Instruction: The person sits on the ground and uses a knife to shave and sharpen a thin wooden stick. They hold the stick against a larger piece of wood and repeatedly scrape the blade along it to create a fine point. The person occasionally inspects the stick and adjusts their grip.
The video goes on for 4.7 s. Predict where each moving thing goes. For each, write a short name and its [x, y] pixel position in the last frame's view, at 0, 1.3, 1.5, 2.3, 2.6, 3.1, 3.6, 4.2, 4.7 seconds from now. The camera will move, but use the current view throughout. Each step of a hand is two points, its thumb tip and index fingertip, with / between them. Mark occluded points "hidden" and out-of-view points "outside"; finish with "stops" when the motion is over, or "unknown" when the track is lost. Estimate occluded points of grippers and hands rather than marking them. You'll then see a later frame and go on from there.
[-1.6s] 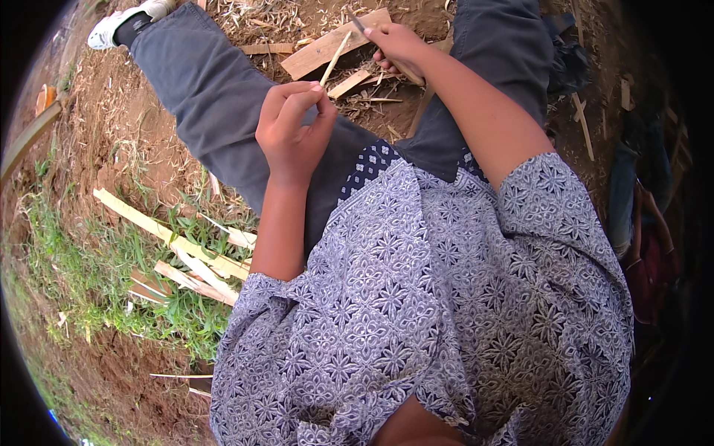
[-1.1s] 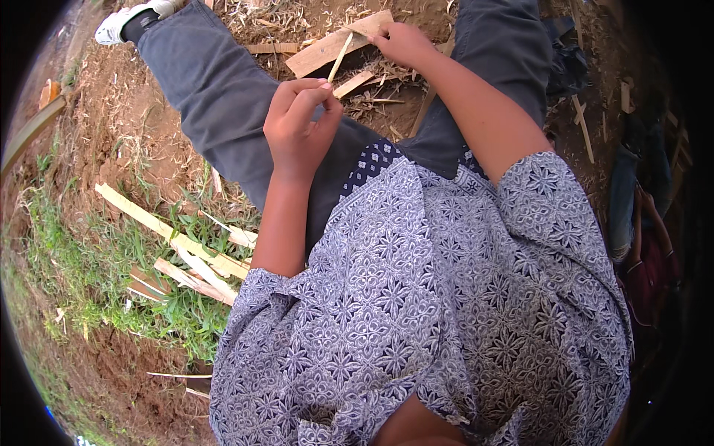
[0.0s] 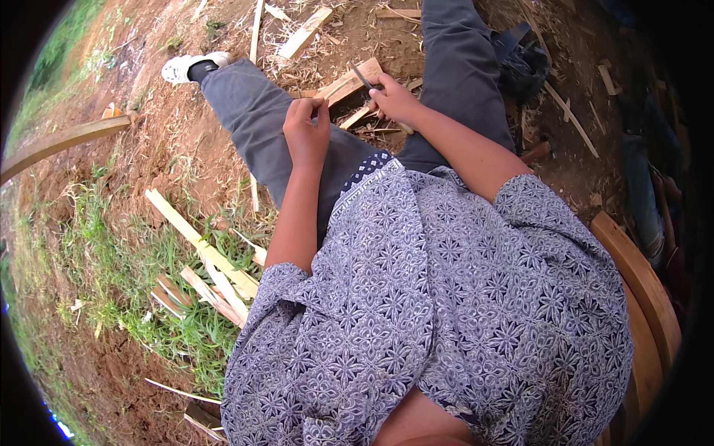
thin wooden stick: [316, 104] [345, 91] stops
knife with wooden handle: [373, 89] [367, 93] [388, 84] [375, 86] [374, 93] [369, 97] [370, 97] [377, 94] [368, 94]
left hand: [324, 103]/[320, 104] [344, 113]/[340, 112] stops
right hand: [370, 93]/[367, 85] [367, 99]/[377, 99] [384, 89]/[396, 91] [376, 90]/[386, 91] [377, 99]/[387, 100] [369, 100]/[378, 102] [371, 99]/[381, 101] [375, 100]/[384, 100] [368, 100]/[377, 102]

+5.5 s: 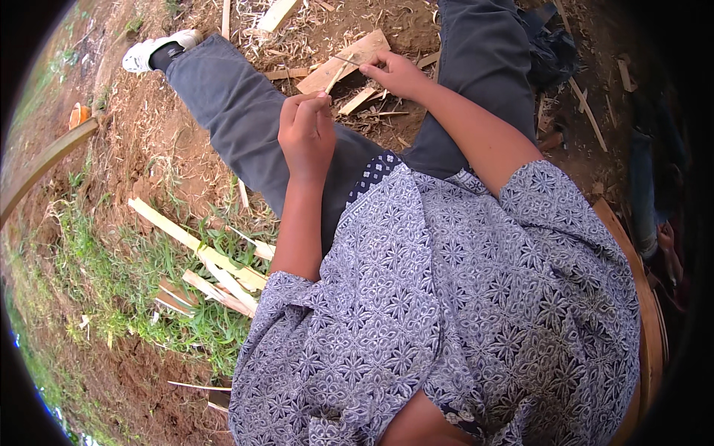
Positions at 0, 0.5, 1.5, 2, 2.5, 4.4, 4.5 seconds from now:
thin wooden stick: [338, 75] [338, 76] [300, 60] [307, 73] [311, 69] [331, 84] [332, 83]
knife with wooden handle: [359, 66] [376, 66] [373, 61] [373, 61] [373, 61] [349, 89] [349, 88]
hammer with brown handle: [550, 142] [550, 142] [550, 142] [557, 146] [611, 174] hidden hidden
left hand: [326, 99]/[323, 100] [322, 97]/[319, 99] [260, 92]/[259, 94] [262, 102]/[260, 105] [264, 100]/[262, 102] [337, 117]/[334, 116] [340, 119]/[337, 116]
right hand: [361, 72]/[370, 70] [374, 68]/[383, 68] [528, 100]/[527, 110] [504, 127]/[519, 132] [593, 154]/[600, 162] [354, 94]/[357, 91] [355, 92]/[359, 90]

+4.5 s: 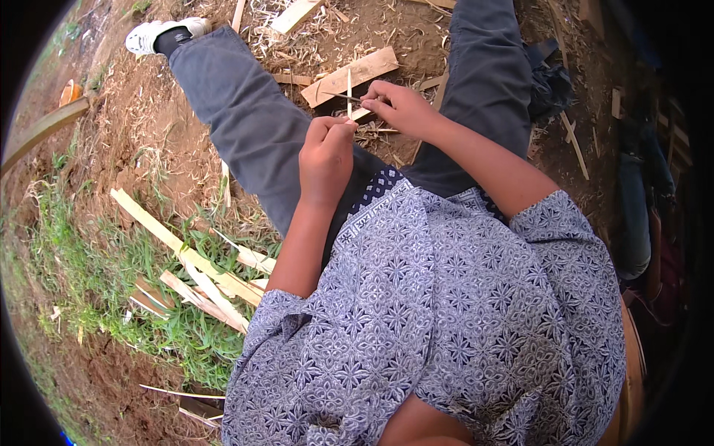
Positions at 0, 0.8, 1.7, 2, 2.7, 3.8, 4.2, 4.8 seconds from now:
thin wooden stick: [349, 94] [354, 97] [352, 98] [352, 100] [354, 98] [345, 104] [351, 104] [354, 107]
knife with wooden handle: [359, 100] [357, 89] [371, 71] [353, 98] [367, 87] [353, 92] [353, 95] [357, 97]
right hand: [364, 105]/[366, 103] [361, 94]/[370, 93] [371, 77]/[381, 78] [360, 101]/[371, 102] [370, 87]/[380, 89] [356, 93]/[365, 93] [356, 100]/[366, 100] [360, 101]/[370, 101]

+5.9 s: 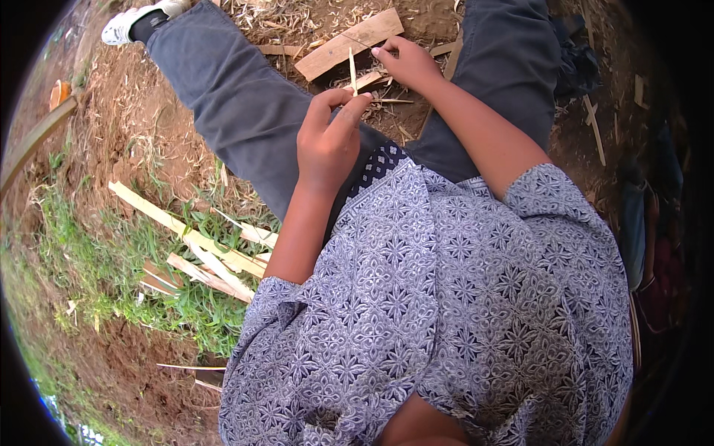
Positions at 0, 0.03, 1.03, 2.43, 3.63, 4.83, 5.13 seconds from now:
knife with wooden handle: [371, 48] [369, 49] [370, 56] [382, 44] [385, 64] [377, 59] [380, 48]
left hand: [353, 110]/[366, 96] [352, 109]/[364, 95] [362, 120]/[386, 96] [362, 113]/[371, 101] [368, 113]/[368, 112] [372, 121]/[381, 111] [370, 119]/[378, 111]
right hand: [369, 56]/[380, 57] [367, 58]/[377, 59] [372, 60]/[384, 60] [381, 49]/[391, 51] [389, 65]/[402, 64] [379, 62]/[391, 62] [381, 51]/[393, 54]

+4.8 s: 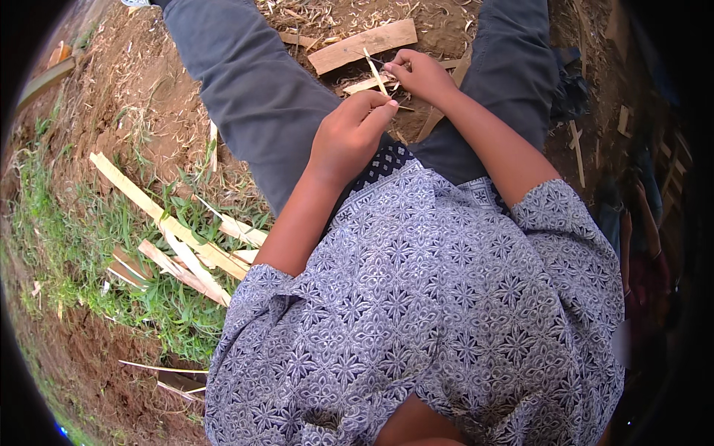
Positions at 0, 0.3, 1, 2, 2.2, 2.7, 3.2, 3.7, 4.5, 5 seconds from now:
knife with wooden handle: [384, 65] [387, 55] [387, 62] [393, 55] [382, 61] [396, 53] [384, 57] [386, 56] [387, 60] [389, 53]

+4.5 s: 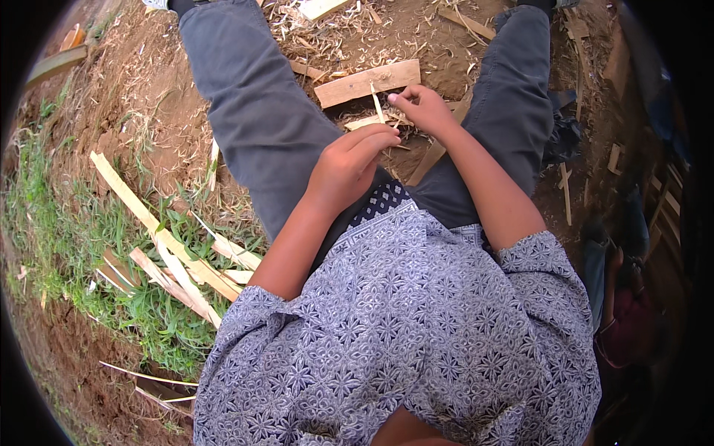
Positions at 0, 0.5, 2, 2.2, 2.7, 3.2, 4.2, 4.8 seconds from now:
thin wooden stick: [378, 105] [379, 104] [386, 112] [384, 112] [384, 115] [384, 114] [381, 119] [355, 97]
knife with wooden handle: [389, 96] [391, 89] [385, 86] [387, 87] [389, 90] [394, 84] [384, 83] [407, 91]
left hand: [380, 151]/[395, 138] [377, 152]/[393, 140] [385, 163]/[408, 156] [391, 166]/[410, 158] [392, 167]/[409, 158] [394, 170]/[408, 162] [389, 186]/[398, 175] [345, 123]/[350, 112]
right hand: [390, 98]/[400, 104] [391, 94]/[401, 100] [389, 90]/[401, 92] [388, 89]/[400, 95] [391, 91]/[404, 93] [390, 84]/[398, 98] [385, 83]/[394, 90] [404, 80]/[400, 89]

